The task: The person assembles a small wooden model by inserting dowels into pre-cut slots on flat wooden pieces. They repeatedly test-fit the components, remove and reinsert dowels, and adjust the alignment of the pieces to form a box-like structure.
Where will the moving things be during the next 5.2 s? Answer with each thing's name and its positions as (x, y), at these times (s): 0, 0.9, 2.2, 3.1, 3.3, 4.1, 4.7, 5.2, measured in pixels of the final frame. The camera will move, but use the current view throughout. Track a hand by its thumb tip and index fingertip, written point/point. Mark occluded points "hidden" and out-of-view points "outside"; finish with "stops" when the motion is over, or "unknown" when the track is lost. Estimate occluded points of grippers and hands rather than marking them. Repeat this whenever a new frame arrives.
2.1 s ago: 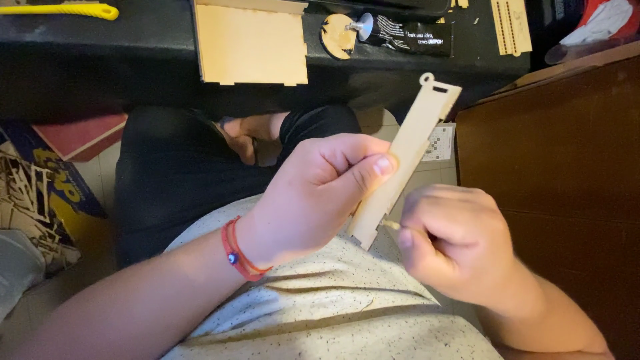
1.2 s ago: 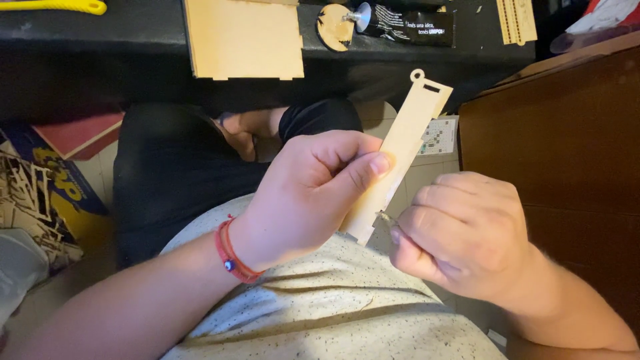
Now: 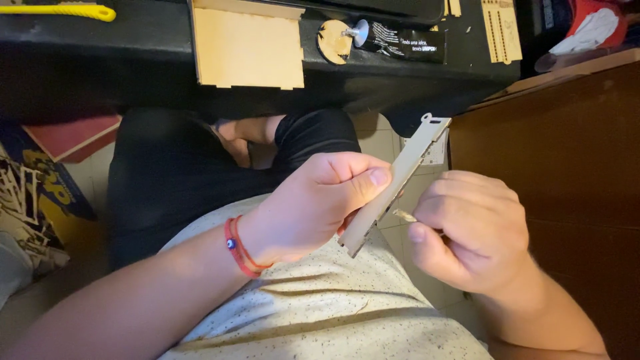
narrow wooden side panel with ring tab: (394, 186) (385, 197) (393, 202) (396, 213) (395, 215) (392, 212) (384, 186) (379, 180)
small wooden glue stick: (406, 216) (417, 167) (424, 181) (432, 195) (438, 187) (460, 170) (470, 139) (443, 143)
left hand: (393, 170)/(360, 218) (384, 189)/(372, 217) (393, 192)/(395, 220) (395, 203)/(398, 225) (394, 202)/(392, 229) (392, 202)/(392, 227) (379, 188)/(374, 197) (377, 179)/(381, 185)
right hand: (413, 220)/(426, 230) (429, 165)/(421, 208) (431, 187)/(422, 195) (428, 194)/(429, 199) (439, 187)/(432, 194) (464, 168)/(454, 168) (466, 141)/(468, 140) (445, 145)/(433, 136)

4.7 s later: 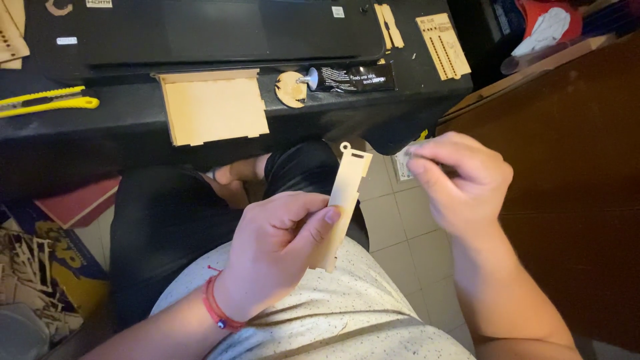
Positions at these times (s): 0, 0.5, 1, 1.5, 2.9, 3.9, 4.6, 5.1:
narrow wooden side panel with ring tab: (340, 208) (337, 203) (311, 189) (287, 139) (305, 133) (326, 178) (331, 183) (331, 183)
small wooden glue stick: (412, 154) (386, 162) (401, 111) (324, 103) (345, 48) (363, 113) (370, 109) (422, 74)
left hand: (334, 211)/(334, 219) (333, 202)/(341, 207) (302, 191)/(313, 195) (278, 139)/(292, 138) (295, 132)/(311, 133) (317, 178)/(315, 203) (324, 182)/(321, 206) (322, 181)/(321, 206)
right hand: (409, 157)/(410, 155) (388, 163)/(378, 157) (409, 120)/(394, 109) (331, 110)/(331, 114) (357, 57)/(352, 72) (378, 116)/(378, 120) (389, 112)/(387, 118) (436, 90)/(419, 98)

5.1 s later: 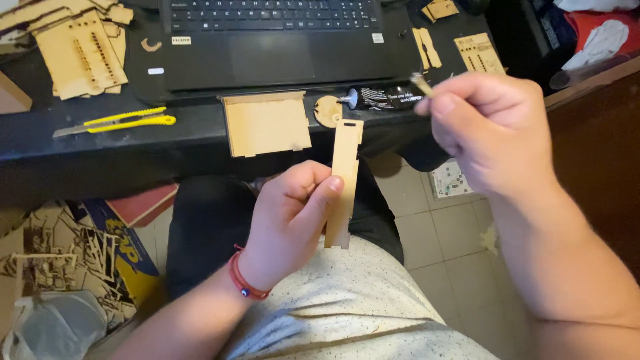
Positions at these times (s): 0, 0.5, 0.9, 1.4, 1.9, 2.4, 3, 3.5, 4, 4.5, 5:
small wooden glue stick: (424, 86) (390, 135) (368, 167) (365, 181) (373, 164) (365, 192) (366, 194) (365, 209) (349, 245) stops
right hand: (436, 99)/(422, 107) (590, 63)/(595, 67) (380, 171)/(379, 171) (379, 184)/(380, 177) (386, 168)/(385, 165) (381, 193)/(379, 183) (381, 194)/(382, 186) (378, 213)/(382, 207) (364, 246)/(371, 239) (361, 245)/(375, 251) (355, 246)/(375, 253)

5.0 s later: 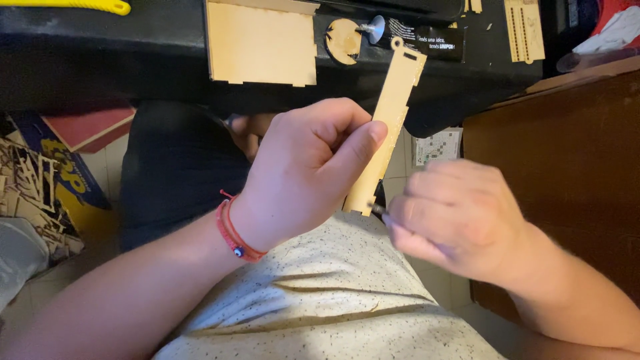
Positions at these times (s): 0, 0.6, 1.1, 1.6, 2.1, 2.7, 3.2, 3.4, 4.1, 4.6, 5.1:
narrow wooden side panel with ring tab: (384, 131) (385, 134) (390, 150) (389, 171) (287, 131) (209, 108) (227, 125) (241, 150) (285, 126) (298, 124) (302, 123)
small wooden glue stick: (382, 211) (401, 176) (449, 106) (500, 98) (437, 59) (396, 55) (397, 59) (395, 51) stops
left hand: (380, 122)/(361, 158) (379, 126)/(374, 161) (384, 136)/(378, 170) (390, 152)/(382, 189) (278, 120)/(292, 141) (196, 101)/(214, 136) (223, 126)/(231, 140) (243, 161)/(236, 158) (293, 125)/(285, 146) (301, 151)/(292, 155) (276, 141)/(243, 81)
right hand: (385, 207)/(405, 218) (399, 180)/(412, 182) (427, 115)/(435, 121) (467, 107)/(470, 107) (426, 83)/(423, 91) (390, 73)/(402, 84) (393, 80)/(401, 84) (406, 80)/(411, 85) (300, 142)/(300, 151) (303, 130)/(316, 153) (309, 130)/(323, 147)

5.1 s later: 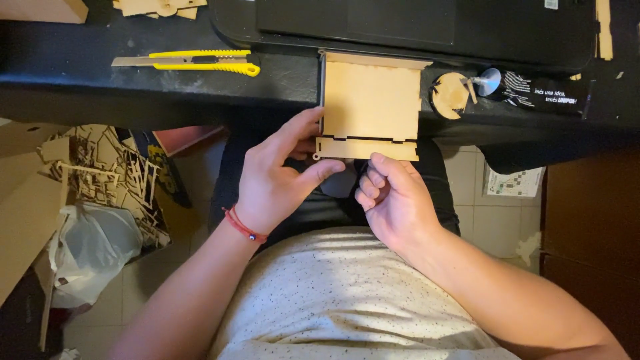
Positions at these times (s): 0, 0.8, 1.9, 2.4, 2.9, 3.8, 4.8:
narrow wooden side panel with ring tab: (366, 149) (369, 150) (380, 162) (400, 168) (405, 157) (417, 162) (455, 202)
partly assembled wooden box: (371, 97) (371, 102) (367, 126) (393, 157) (387, 133) (391, 134) (446, 238)
left hand: (340, 166)/(318, 111) (342, 157)/(317, 113) (340, 155)/(346, 135) (347, 174)/(357, 160) (368, 178)/(363, 162) (372, 170)/(369, 143) (371, 326)/(380, 188)
right hand: (372, 156)/(384, 173) (375, 153)/(387, 172) (377, 168)/(370, 183) (393, 173)/(395, 195) (392, 168)/(386, 197) (377, 183)/(395, 216) (456, 180)/(443, 182)

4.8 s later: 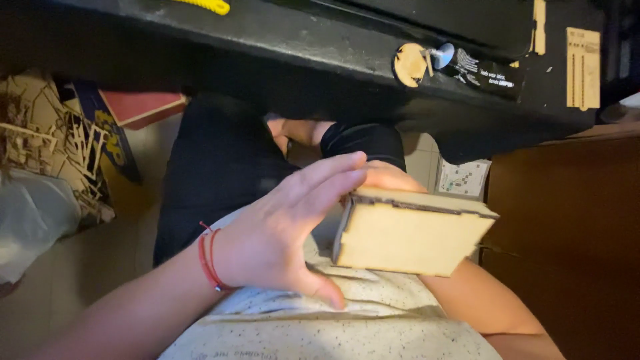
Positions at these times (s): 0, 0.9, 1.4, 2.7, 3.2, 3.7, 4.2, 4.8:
narrow wooden side panel with ring tab: (420, 201) (389, 204) (392, 216) (384, 203) (384, 208) (413, 218) (429, 224) (447, 267)
partly assembled wooden box: (410, 235) (397, 245) (398, 254) (383, 253) (381, 256) (399, 249) (400, 209) (413, 244)
left hand: (343, 312)/(361, 175) (361, 288)/(371, 204) (356, 296)/(376, 197) (372, 317)/(372, 201) (374, 311)/(373, 203) (384, 297)/(387, 195) (367, 201)/(397, 175) (416, 213)/(451, 173)
right hand: (422, 181)/(411, 182) (431, 309)/(391, 194) (413, 299)/(405, 212) (378, 310)/(391, 201) (366, 313)/(392, 203) (374, 278)/(429, 208) (445, 236)/(432, 205) (454, 233)/(448, 252)

